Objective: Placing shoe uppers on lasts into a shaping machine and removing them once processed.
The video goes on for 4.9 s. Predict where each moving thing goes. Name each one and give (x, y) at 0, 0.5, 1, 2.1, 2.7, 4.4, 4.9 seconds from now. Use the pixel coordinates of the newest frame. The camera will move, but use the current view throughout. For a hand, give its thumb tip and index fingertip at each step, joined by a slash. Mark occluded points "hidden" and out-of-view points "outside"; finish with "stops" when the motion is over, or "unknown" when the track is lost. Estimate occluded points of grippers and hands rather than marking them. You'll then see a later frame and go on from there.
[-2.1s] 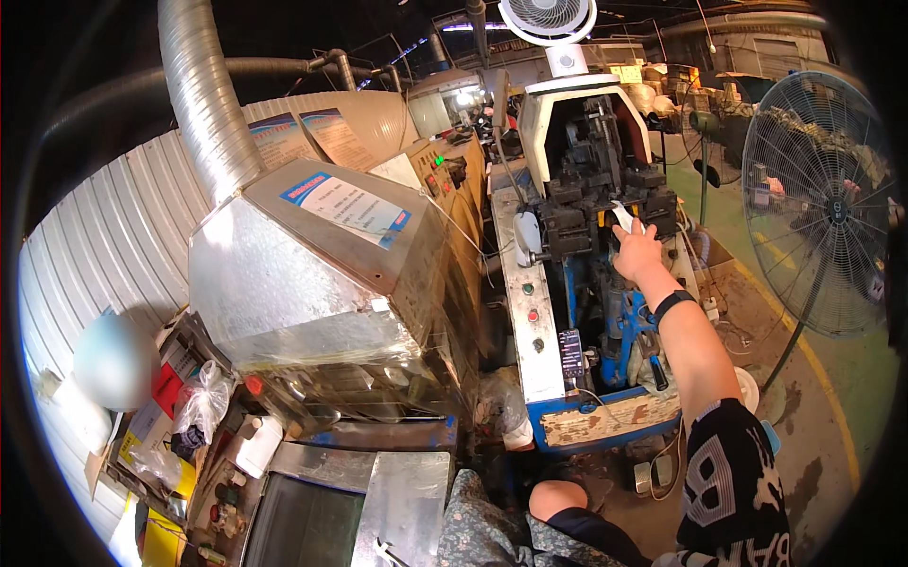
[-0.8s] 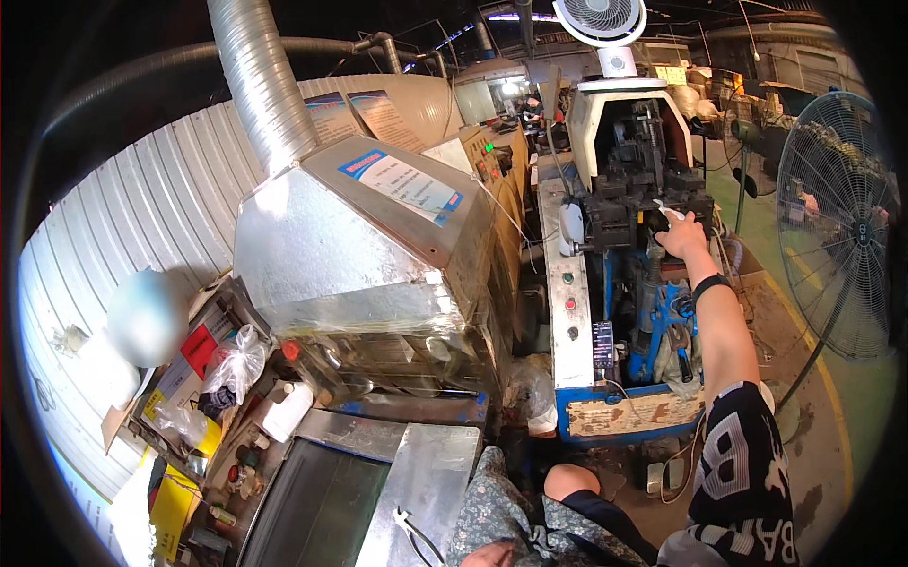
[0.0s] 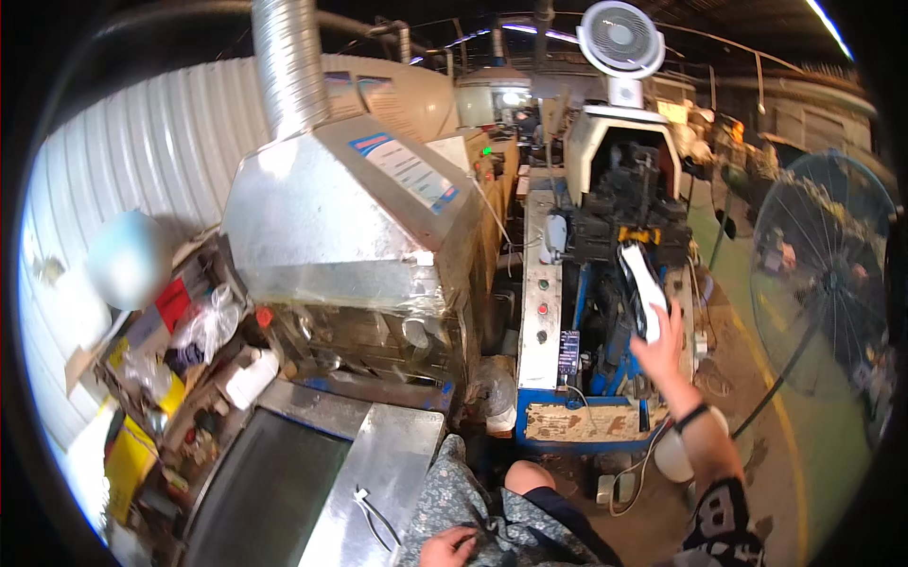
black shoe upper on green last: (641, 289) (443, 504) (463, 523) (377, 376) stops
left hand: (470, 539)/(474, 535) (379, 484)/(410, 472) (367, 518)/(351, 506) (371, 524)/(359, 511) stops
right hand: (639, 337)/(655, 305) (479, 560)/(461, 497) (489, 504)/(469, 503) unknown

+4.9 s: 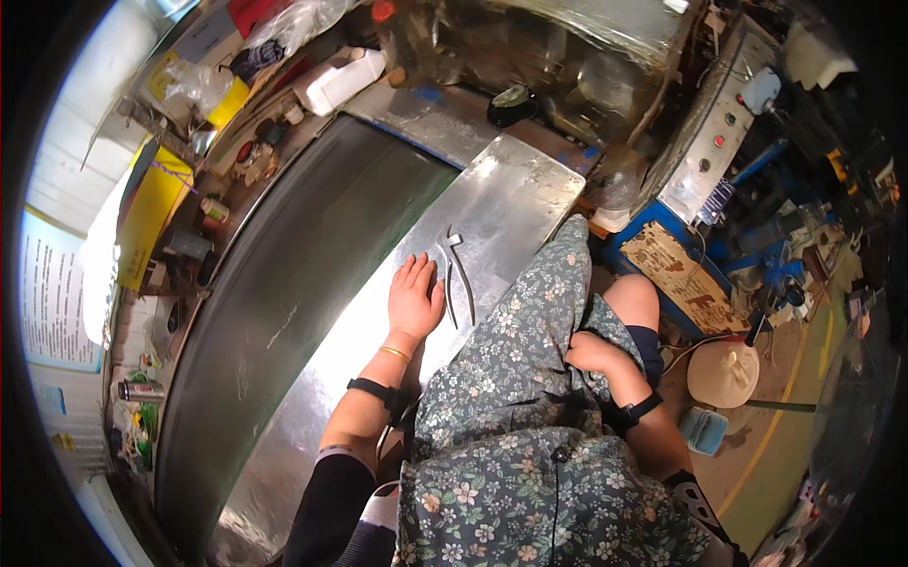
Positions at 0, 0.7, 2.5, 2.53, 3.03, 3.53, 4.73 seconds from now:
black shoe upper on green last: hidden hidden (354, 378) (352, 380) (352, 369) (573, 339) (558, 348)
left hand: (439, 284)/(432, 263) (439, 281)/(431, 261) (345, 342)/(315, 326) (337, 344)/(308, 333) (339, 336)/(330, 322) (553, 338)/(572, 319) (555, 319)/(546, 279)
right hand: (559, 355)/(553, 348) (554, 355)/(559, 353) (548, 346)/(556, 344) (547, 346)/(555, 345) (551, 337)/(552, 334) (558, 278)/(570, 256) (556, 329)/(568, 298)

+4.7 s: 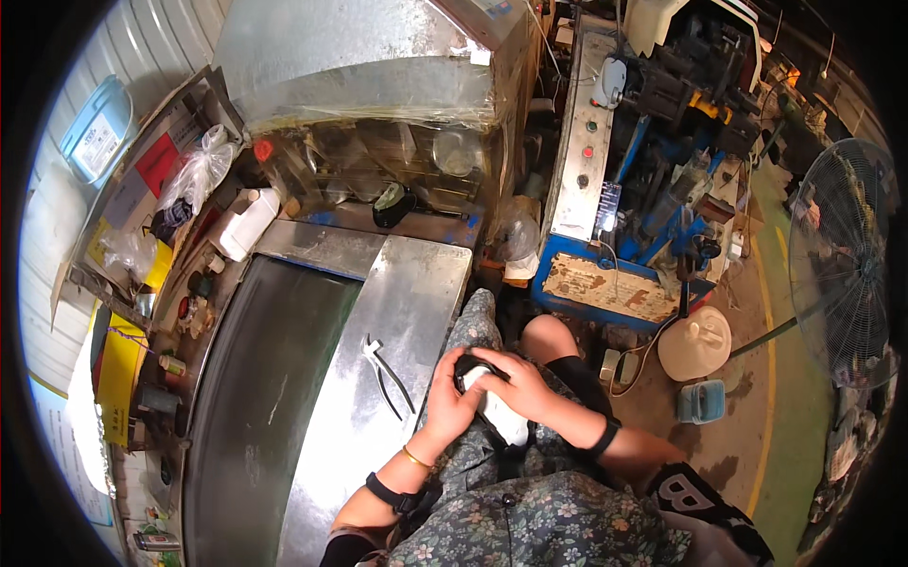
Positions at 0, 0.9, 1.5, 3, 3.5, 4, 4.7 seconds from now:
black shoe upper on green last: (492, 405) (488, 407) (451, 401) (730, 167) (718, 159) (711, 142) (711, 120)
left hand: (481, 382)/(459, 352) (476, 370)/(470, 352) (439, 384)/(426, 373) (496, 407)/(496, 395) (505, 394)/(504, 384) (501, 386)/(499, 377) (504, 387)/(502, 375)
right hand: (482, 391)/(483, 361) (489, 395)/(494, 386) (457, 390)/(474, 363) (727, 185)/(734, 161) (711, 184)/(715, 159) (699, 164)/(711, 142) (701, 140)/(709, 120)

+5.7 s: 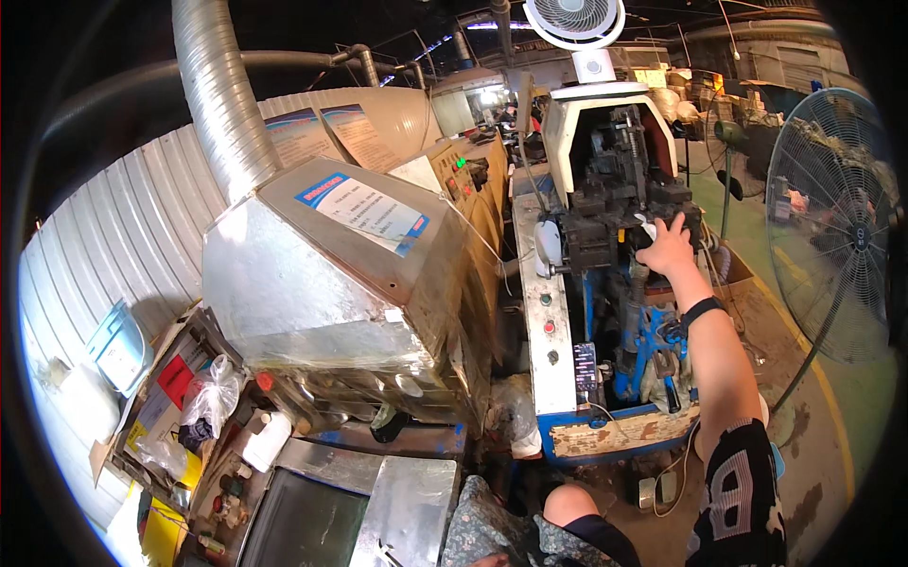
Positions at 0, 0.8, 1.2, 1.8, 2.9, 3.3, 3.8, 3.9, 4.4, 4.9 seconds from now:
black shoe upper on green last: (647, 237) (652, 236) (654, 244) (625, 350) outside outside outside outside outside outside
metal lasting pliers: (389, 556) (389, 556) (389, 556) (389, 556) (391, 557) outside outside outside outside outside
left hand: (506, 564)/(505, 555) (506, 565)/(507, 557) (508, 563)/(508, 555) (523, 549)/(513, 529) outside outside outside outside outside outside
right hand: (644, 259)/(659, 223) (645, 260)/(653, 225) (645, 277)/(663, 241) (618, 421)/(643, 375) (398, 562)/(407, 564) outside outside outside outside outside

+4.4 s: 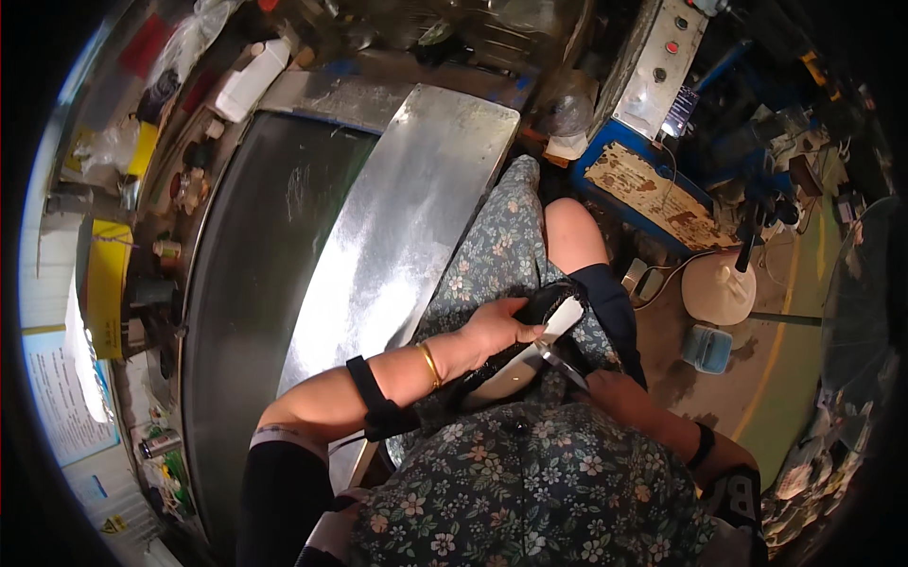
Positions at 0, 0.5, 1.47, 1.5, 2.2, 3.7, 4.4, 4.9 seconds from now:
black shoe upper on green last: (525, 349) (516, 353) (510, 342) (509, 341) (457, 282) (463, 48) stops
metal lasting pliers: (562, 366) (555, 325) (536, 332) (535, 328) (436, 173) stops
left hand: (545, 331)/(536, 313) (543, 345)/(518, 302) (499, 376)/(492, 363) (501, 375)/(496, 362) (409, 358)/(390, 298) (406, 233)/(391, 210) (398, 247)/(384, 222) (397, 252)/(384, 227)
right hand: (575, 402)/(591, 389) (563, 346)/(582, 350) (542, 333)/(566, 350) (540, 335)/(565, 353) (495, 215)/(455, 221) (653, 178)/(607, 160) (617, 76)/(615, 78) (621, 80)/(618, 79)

